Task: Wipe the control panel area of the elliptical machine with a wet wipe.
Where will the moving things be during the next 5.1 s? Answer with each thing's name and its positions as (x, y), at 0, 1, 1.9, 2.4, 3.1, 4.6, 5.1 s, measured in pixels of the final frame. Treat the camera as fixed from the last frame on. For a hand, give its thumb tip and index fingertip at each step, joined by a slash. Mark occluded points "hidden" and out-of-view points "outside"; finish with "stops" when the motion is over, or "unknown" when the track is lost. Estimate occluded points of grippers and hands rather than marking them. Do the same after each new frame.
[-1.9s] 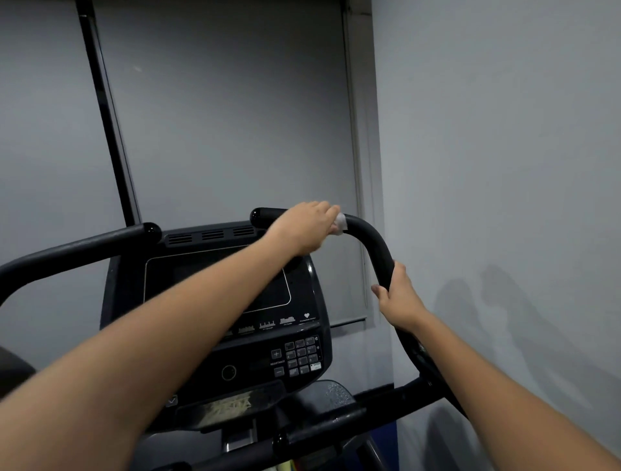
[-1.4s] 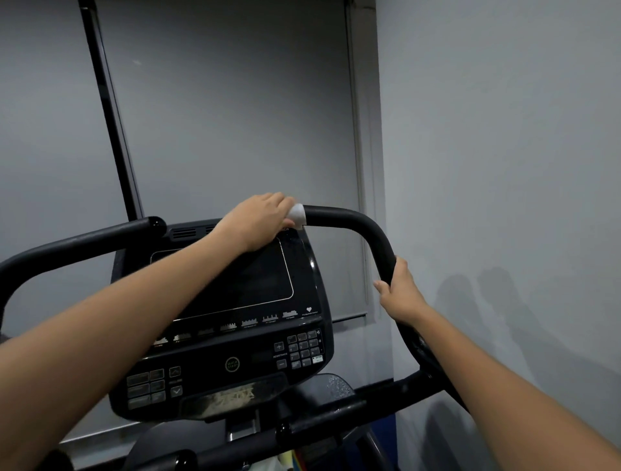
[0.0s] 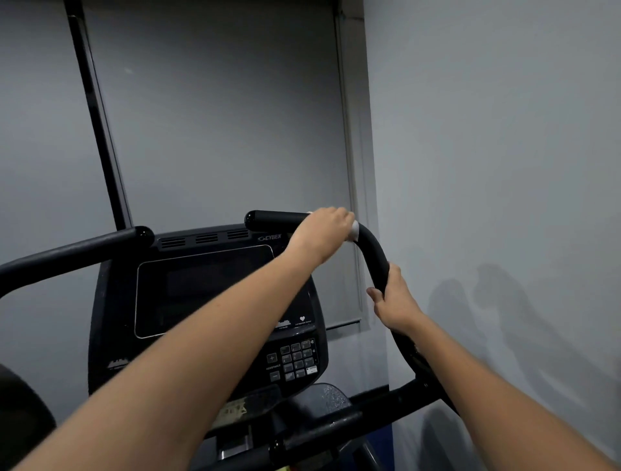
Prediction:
white wet wipe: (354, 231) (331, 226) (289, 222) (349, 224) (387, 279) (396, 315) (404, 321)
left hand: (335, 229)/(344, 220) (326, 233)/(327, 216) (283, 232)/(282, 212) (344, 224)/(341, 216) (400, 291)/(366, 262) (409, 321)/(389, 318) (411, 326)/(399, 322)
right hand: (372, 287)/(381, 268) (373, 290)/(382, 270) (371, 288)/(384, 267) (379, 307)/(389, 285) (410, 370)/(415, 347) (469, 428)/(476, 408) (470, 428)/(475, 402)

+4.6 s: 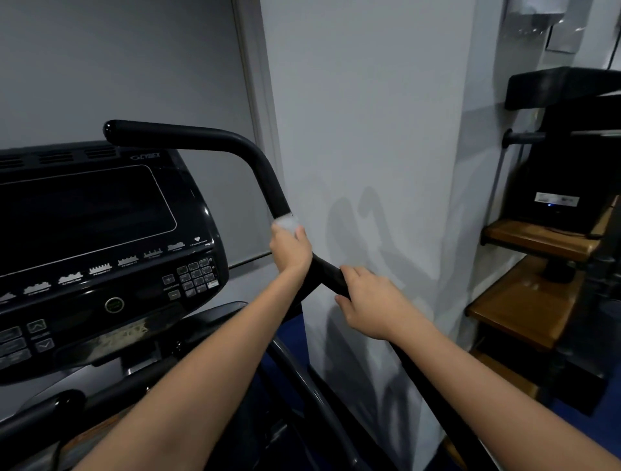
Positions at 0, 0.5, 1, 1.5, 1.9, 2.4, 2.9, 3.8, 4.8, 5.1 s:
white wet wipe: (287, 224) (294, 229) (288, 207) (282, 212) (275, 190) (288, 227) (280, 209) (287, 225) (290, 288) (244, 284)
left hand: (297, 227)/(282, 229) (300, 232)/(291, 230) (294, 209)/(253, 195) (293, 211)/(264, 214) (287, 185)/(262, 188) (301, 223)/(288, 235) (292, 206)/(278, 217) (298, 228)/(286, 229) (287, 296)/(281, 270) (229, 277)/(229, 283)

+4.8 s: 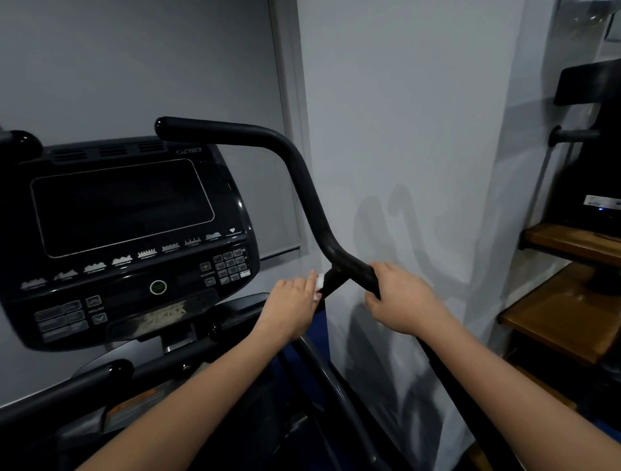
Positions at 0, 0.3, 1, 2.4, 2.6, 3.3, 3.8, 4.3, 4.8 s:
white wet wipe: (318, 282) (275, 274) (301, 300) (306, 292) (257, 307) (290, 300) (262, 313) (264, 312) (285, 297)
left hand: (316, 289)/(310, 264) (262, 267)/(261, 273) (298, 303)/(294, 292) (308, 293)/(287, 294) (259, 309)/(237, 323) (291, 311)/(272, 298) (284, 292)/(272, 320) (256, 337)/(247, 315) (303, 286)/(284, 316)

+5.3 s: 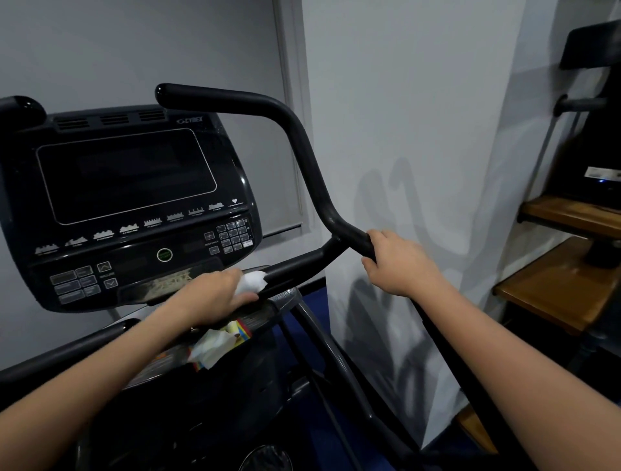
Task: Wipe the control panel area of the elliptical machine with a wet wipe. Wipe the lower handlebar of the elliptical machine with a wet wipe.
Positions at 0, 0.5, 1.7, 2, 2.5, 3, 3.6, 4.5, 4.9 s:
white wet wipe: (251, 283) (314, 259) (294, 239) (383, 231) (421, 284) (425, 296) (435, 308) (398, 256) (419, 275)
left hand: (256, 295)/(237, 285) (315, 269)/(296, 262) (295, 243)/(290, 245) (395, 233)/(384, 237) (421, 261)/(403, 274) (424, 288)/(424, 279) (437, 290)/(421, 293) (400, 253)/(367, 241) (414, 258)/(432, 277)
right hand: (364, 254)/(372, 243) (364, 255)/(370, 244) (372, 272)/(391, 232) (408, 326)/(428, 304) (441, 365)/(458, 365) (447, 378)/(465, 381) (451, 378)/(467, 378) (480, 429)/(491, 416) (484, 433)/(492, 418)

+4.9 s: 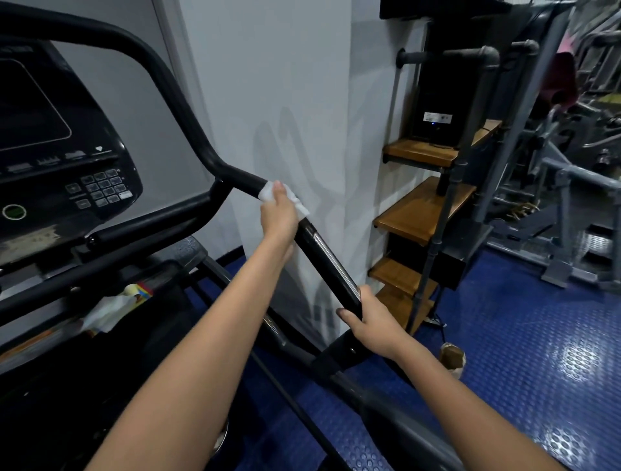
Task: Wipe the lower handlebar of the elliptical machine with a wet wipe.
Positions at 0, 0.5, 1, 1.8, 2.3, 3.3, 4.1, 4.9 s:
white wet wipe: (284, 197) (276, 194) (283, 206) (275, 197) (315, 252) (330, 270) (322, 262) (317, 255)
left hand: (279, 183)/(295, 197) (269, 178)/(287, 197) (285, 187)/(291, 204) (286, 184)/(284, 206) (330, 245)/(322, 263) (345, 259)/(329, 276) (340, 252)/(312, 265) (329, 242)/(307, 255)
right hand: (340, 308)/(347, 297) (343, 309)/(348, 298) (343, 312)/(351, 304) (344, 312)/(351, 300) (349, 324)/(352, 303) (400, 376)/(400, 361) (413, 386)/(408, 358) (436, 401)/(433, 379)

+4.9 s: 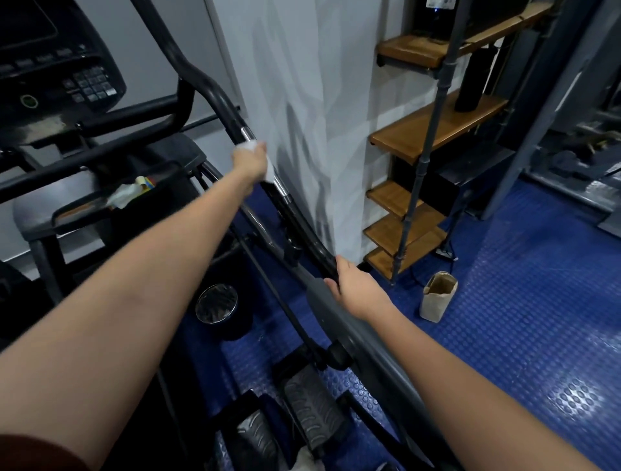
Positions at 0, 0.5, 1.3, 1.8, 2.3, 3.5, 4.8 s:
white wet wipe: (255, 152) (282, 203) (284, 208) (230, 119) (231, 108) (287, 192) (258, 145)
left hand: (262, 139)/(251, 152) (294, 196)/(278, 207) (300, 205)/(284, 210) (251, 121)/(213, 119) (261, 124)/(245, 133) (312, 218)/(298, 222) (283, 167)/(266, 181)

